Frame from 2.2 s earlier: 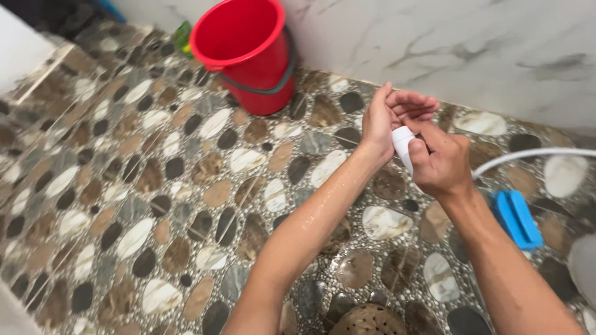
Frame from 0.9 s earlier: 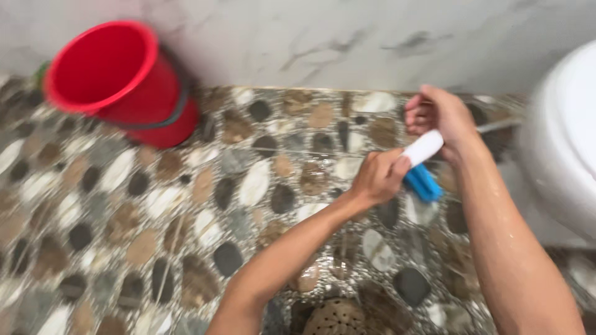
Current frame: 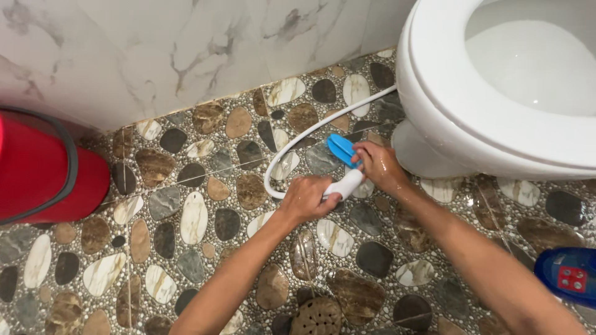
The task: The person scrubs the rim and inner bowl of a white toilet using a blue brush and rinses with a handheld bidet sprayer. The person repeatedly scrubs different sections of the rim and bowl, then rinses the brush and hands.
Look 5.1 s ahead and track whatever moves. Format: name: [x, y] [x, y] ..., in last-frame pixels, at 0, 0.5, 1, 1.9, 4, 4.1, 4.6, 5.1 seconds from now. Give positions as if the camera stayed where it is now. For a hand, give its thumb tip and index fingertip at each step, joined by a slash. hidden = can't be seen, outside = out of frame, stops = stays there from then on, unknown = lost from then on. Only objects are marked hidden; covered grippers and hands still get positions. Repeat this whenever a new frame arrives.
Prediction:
white handheld bidet sprayer: [343, 186] [345, 199] [347, 219] [335, 251] stops
blue scrub brush: [345, 151] [345, 151] [346, 148] outside outside outside outside outside
left hand: [338, 194]/[325, 191] [343, 205]/[329, 198] [345, 233]/[332, 220] [422, 129]/[435, 118] [506, 64]/[484, 76] [501, 66]/[480, 79] [586, 136]/outside [443, 33]/outside
right hand: [358, 152]/[353, 152] [346, 170]/[350, 187] [347, 170]/[349, 145] outside outside outside [554, 147]/[583, 86] outside/[586, 105]

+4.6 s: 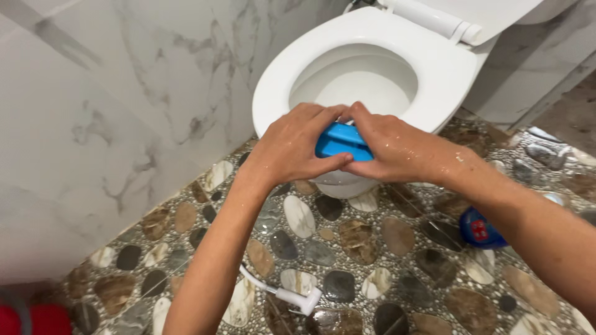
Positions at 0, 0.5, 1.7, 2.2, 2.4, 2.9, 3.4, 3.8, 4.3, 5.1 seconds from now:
blue scrub brush: [343, 143] [244, 107] [342, 139] [350, 139] [276, 112] [282, 114] [322, 133] [350, 132] [327, 127] [305, 124]
left hand: [348, 155]/[346, 105] [252, 123]/[229, 81] [336, 158]/[338, 115] [348, 163]/[350, 120] [288, 119]/[277, 80] [287, 130]/[280, 89] [323, 157]/[326, 112] [344, 158]/[350, 111] [329, 149]/[330, 106] [307, 143]/[306, 100]
right hand: [344, 166]/[344, 120] [380, 114]/[378, 117] [384, 119]/[379, 120] [383, 119]/[379, 121] [382, 120]/[377, 122] [380, 118]/[375, 121] [378, 117]/[374, 120] [386, 111]/[384, 115] [386, 115]/[382, 119] [381, 116]/[378, 121]

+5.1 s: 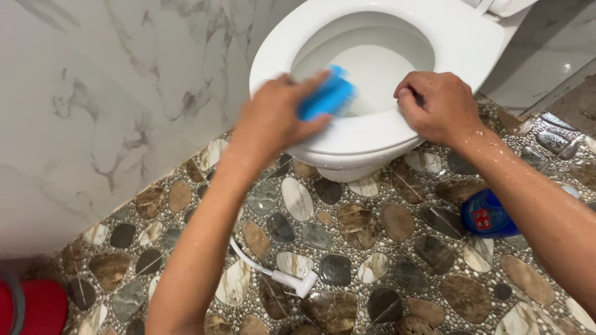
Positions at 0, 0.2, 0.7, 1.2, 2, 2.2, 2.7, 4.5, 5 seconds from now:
blue scrub brush: [324, 97] [301, 88] [296, 84] [302, 82] [457, 48] [477, 26] [466, 45] hidden [242, 41]
left hand: [324, 118]/[328, 69] [306, 110]/[305, 62] [304, 106]/[303, 57] [308, 107]/[309, 56] [333, 108]/[329, 112] [332, 116]/[329, 114] [329, 117]/[324, 116] [330, 119]/[326, 113] [322, 117]/[315, 113]
right hand: [407, 94]/[402, 99] [406, 95]/[400, 99] [407, 95]/[400, 99] [412, 91]/[405, 97] [454, 82]/[486, 34] [474, 51]/[494, 1] [472, 62]/[493, 22] unknown

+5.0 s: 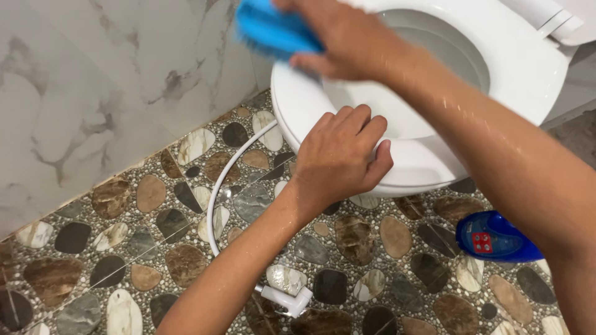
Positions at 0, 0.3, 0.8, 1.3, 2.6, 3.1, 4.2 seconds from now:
blue scrub brush: [277, 30] [365, 49] [543, 89] [563, 85] [491, 121] [476, 141] [467, 148]
left hand: [385, 142]/[377, 136] [394, 140]/[384, 132] [400, 141]/[391, 136] [402, 138]/[393, 135] [390, 141]/[385, 140] [388, 140]/[382, 139] [388, 139]/[380, 137]

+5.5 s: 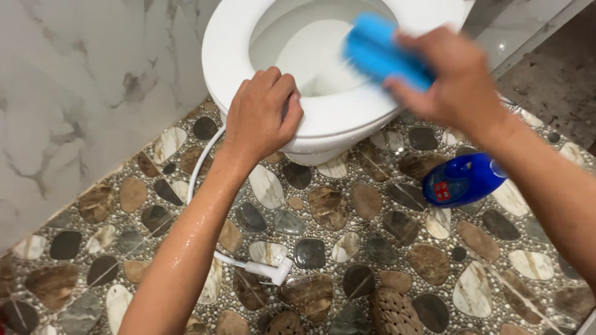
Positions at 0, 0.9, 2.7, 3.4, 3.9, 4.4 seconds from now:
blue scrub brush: [388, 56] [424, 37] [436, 38] [331, 78] [438, 24] [430, 28]
left hand: [294, 98]/[289, 97] [297, 99]/[291, 98] [293, 96]/[289, 96] [524, 298]/[553, 276] [447, 154]/[461, 137] [313, 78]/[308, 82]
right hand: [393, 80]/[405, 42] [429, 58]/[449, 29] [438, 48]/[446, 29] [339, 103]/[344, 58] [433, 29]/[446, 9] [426, 41]/[443, 12]

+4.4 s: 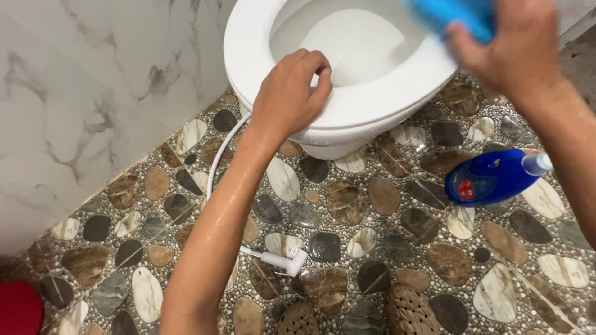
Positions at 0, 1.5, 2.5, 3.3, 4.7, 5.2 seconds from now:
blue scrub brush: [454, 15] [391, 68] [464, 9] [441, 25] [396, 66] [466, 8]
right hand: [449, 30]/outside [399, 101]/[410, 59] [463, 32]/outside [443, 53]/[465, 9] [407, 99]/[417, 53] [469, 34]/outside

